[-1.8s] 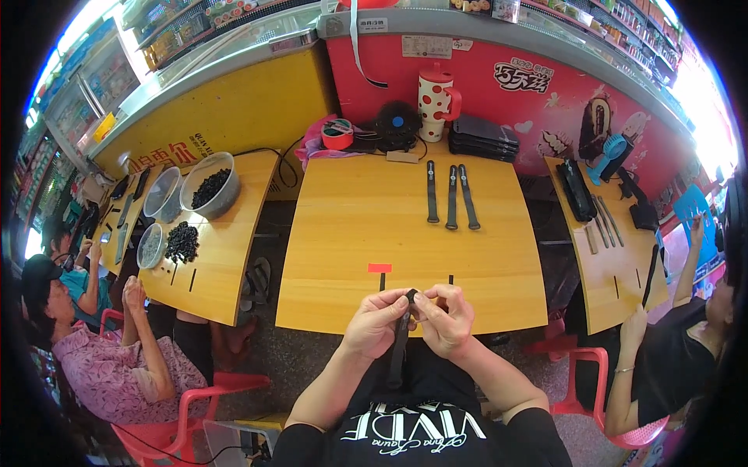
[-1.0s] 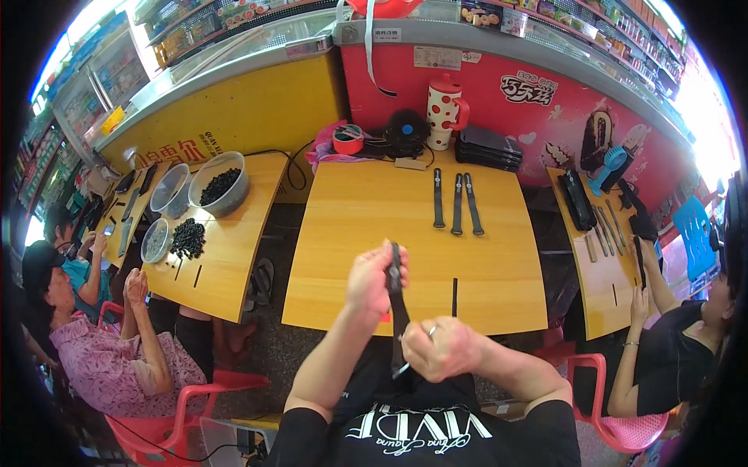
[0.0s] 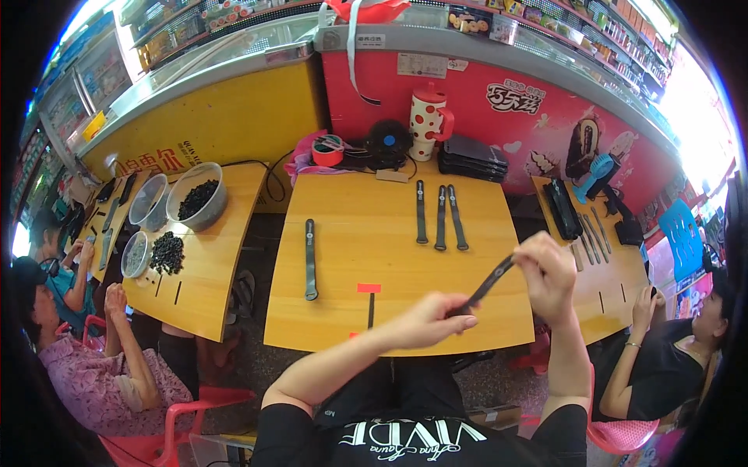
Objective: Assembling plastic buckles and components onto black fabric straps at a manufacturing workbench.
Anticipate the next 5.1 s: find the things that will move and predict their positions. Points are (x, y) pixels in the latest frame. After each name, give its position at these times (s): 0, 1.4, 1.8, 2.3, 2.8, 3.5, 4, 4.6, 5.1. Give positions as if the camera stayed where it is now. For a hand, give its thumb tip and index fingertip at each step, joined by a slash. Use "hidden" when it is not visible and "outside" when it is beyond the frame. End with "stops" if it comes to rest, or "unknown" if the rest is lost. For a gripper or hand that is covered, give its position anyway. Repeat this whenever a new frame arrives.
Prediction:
black fabric strap: (311, 259) (311, 259) (306, 246) (369, 335) (382, 353) (383, 353) (400, 333) (404, 328) (388, 331)
black fabric strap: (486, 286) (479, 224) stops
thin metal pick tool: hidden (496, 207) (431, 293) (393, 307) (407, 311) (409, 325) (417, 337) (426, 332) (434, 327)
left hand: (473, 314)/(481, 312) (388, 242)/(389, 241) (315, 246)/(306, 245) (367, 303)/(388, 298) (384, 317)/(402, 308) (391, 323)/(402, 322) (403, 338)/(404, 336) (403, 331)/(401, 324) (399, 332)/(401, 332)
right hand: (520, 257)/(520, 253) (491, 211)/(493, 206) (438, 299)/(432, 293) (408, 316)/(402, 308) (422, 329)/(417, 314) (425, 350)/(418, 326) (414, 342)/(417, 339) (410, 334)/(418, 341) (432, 326)/(440, 328)

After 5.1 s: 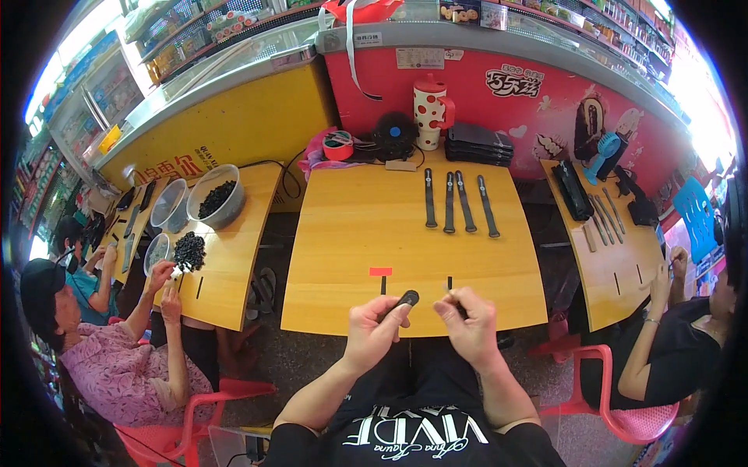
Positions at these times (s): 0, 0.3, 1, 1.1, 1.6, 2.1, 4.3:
black fabric strap: (397, 307) (399, 309) (402, 312) (402, 313) (403, 338) (410, 350) (324, 246)
thin metal pick tool: (442, 302) (428, 304) (429, 306) (429, 306) hidden hidden (538, 191)
right hand: (439, 301)/(447, 304) (420, 315)/(434, 313) (423, 309)/(448, 319) (425, 308)/(449, 315) (426, 311)/(443, 315) (424, 315)/(443, 322) (538, 193)/(552, 204)

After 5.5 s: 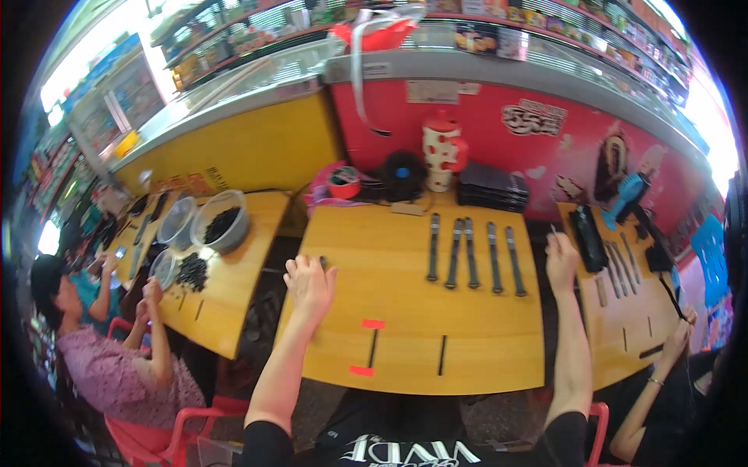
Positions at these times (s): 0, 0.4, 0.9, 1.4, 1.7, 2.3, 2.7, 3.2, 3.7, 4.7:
black fabric strap: (323, 264) (315, 297) (362, 400) (378, 402) (378, 400) (386, 378) (327, 395) (386, 385) (328, 394) (389, 409)
thin metal pick tool: (553, 230) (427, 347) (401, 360) (413, 366) (412, 364) (409, 371) (412, 371) hidden hidden hidden
left hand: (342, 278)/(327, 274) (333, 282)/(332, 278) (382, 356)/(401, 357) (391, 362)/(409, 364) (392, 360)/(408, 364) (396, 369)/(405, 371) (393, 366)/(396, 363) (388, 380)/(398, 369) (386, 376)/(395, 362) (398, 359)/(412, 372)
right hand: (551, 238)/(550, 242) (438, 354)/(431, 349) (413, 370)/(409, 365) (427, 383)/(423, 370) (427, 385)/(423, 368) (423, 387)/(423, 371) (419, 382)/(418, 376) (396, 388)/(410, 388) (403, 382)/(420, 386) (410, 371)/(425, 381)

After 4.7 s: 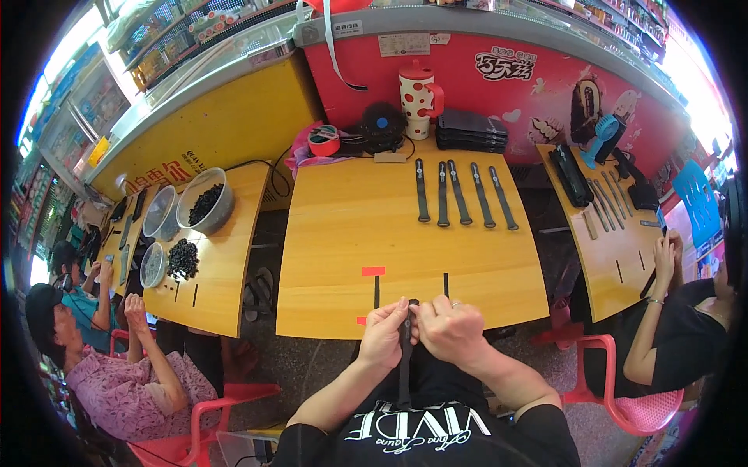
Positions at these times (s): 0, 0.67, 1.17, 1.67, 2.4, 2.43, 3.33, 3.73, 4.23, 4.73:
black fabric strap: (406, 350) (398, 352) (400, 368) (400, 375) (396, 366) (396, 366) (397, 376) (354, 323) (317, 268) (313, 262)
black fabric strap: hidden hidden hidden hidden (410, 353) (411, 352) (391, 367) (381, 374) (412, 377) (430, 316)
left hand: (403, 301)/(419, 313) (415, 317)/(419, 322) (413, 331)/(415, 338) (416, 342)/(419, 346) (397, 328)/(402, 341) (397, 325)/(403, 340) (408, 344)/(417, 344) (332, 276)/(345, 288) (296, 226)/(298, 234) (429, 328)/(436, 315)
right hand: (417, 312)/(433, 321) (430, 327)/(441, 327) (428, 341)/(444, 336) (430, 352)/(446, 350) (429, 358)/(451, 354) (427, 356)/(449, 352) (413, 360)/(429, 350) (401, 387)/(428, 380) (455, 389)/(489, 386) (436, 321)/(468, 316)

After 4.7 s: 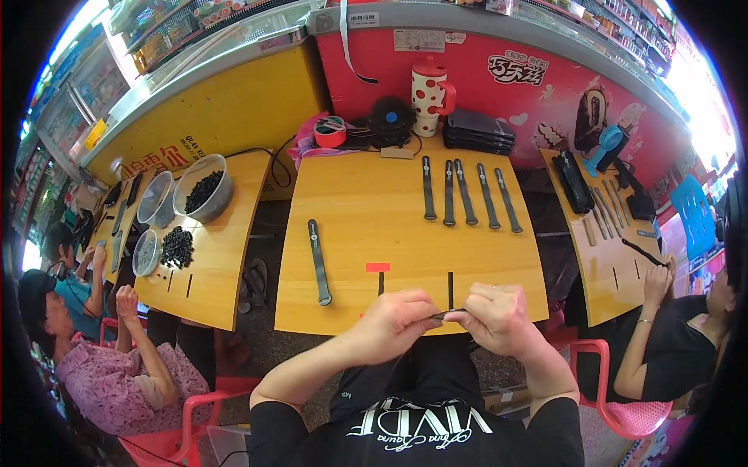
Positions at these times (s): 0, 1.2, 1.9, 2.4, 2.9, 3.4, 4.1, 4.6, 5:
black fabric strap: (318, 263) (318, 263) (304, 251) (399, 338) (428, 353) (426, 356) (422, 356) (422, 329) (421, 330)
black fabric strap: (438, 315) (384, 187) stops
thin metal pick tool: hidden hidden hidden (484, 270) (455, 316) (450, 321) (448, 322) (443, 330) (442, 332)
left hand: (437, 327)/(444, 314) (390, 174)/(385, 164) (309, 245)/(294, 247) (408, 304)/(423, 294) (437, 315)/(456, 312) (434, 316)/(453, 318) (430, 319)/(448, 320) (435, 328)/(441, 330) (432, 329)/(436, 333)
right hand: (445, 320)/(477, 315) (489, 268)/(496, 274) (486, 260)/(492, 263) (486, 278)/(486, 275) (460, 328)/(460, 320) (459, 335)/(458, 326) (458, 335)/(457, 330) (460, 345)/(460, 343) (454, 346)/(453, 344)

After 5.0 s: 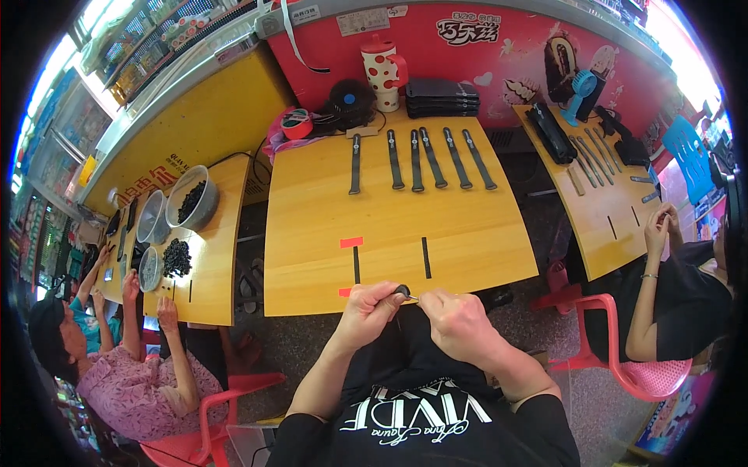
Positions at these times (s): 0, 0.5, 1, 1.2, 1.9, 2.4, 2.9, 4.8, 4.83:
black fabric strap: (395, 298) (397, 296) (332, 311) (393, 310) (335, 324) (401, 287) (395, 295) (404, 330) (403, 331)
thin metal pick tool: (415, 298) (414, 298) hidden hidden hidden hidden (422, 281) (426, 292) (425, 293)
left hand: (405, 295)/(410, 300) (402, 300)/(407, 302) (400, 307)/(388, 309) (398, 315)/(397, 318) (398, 301)/(391, 302) (397, 297)/(395, 273) (402, 292)/(409, 288) (408, 295)/(427, 301) (407, 295)/(426, 301)
right hand: (430, 312)/(428, 309) (424, 306)/(428, 306) (433, 307)/(431, 307) (421, 315)/(423, 316) (415, 308)/(426, 308) (404, 305)/(414, 304) (425, 292)/(433, 293) (433, 299)/(437, 300) (433, 300)/(438, 301)

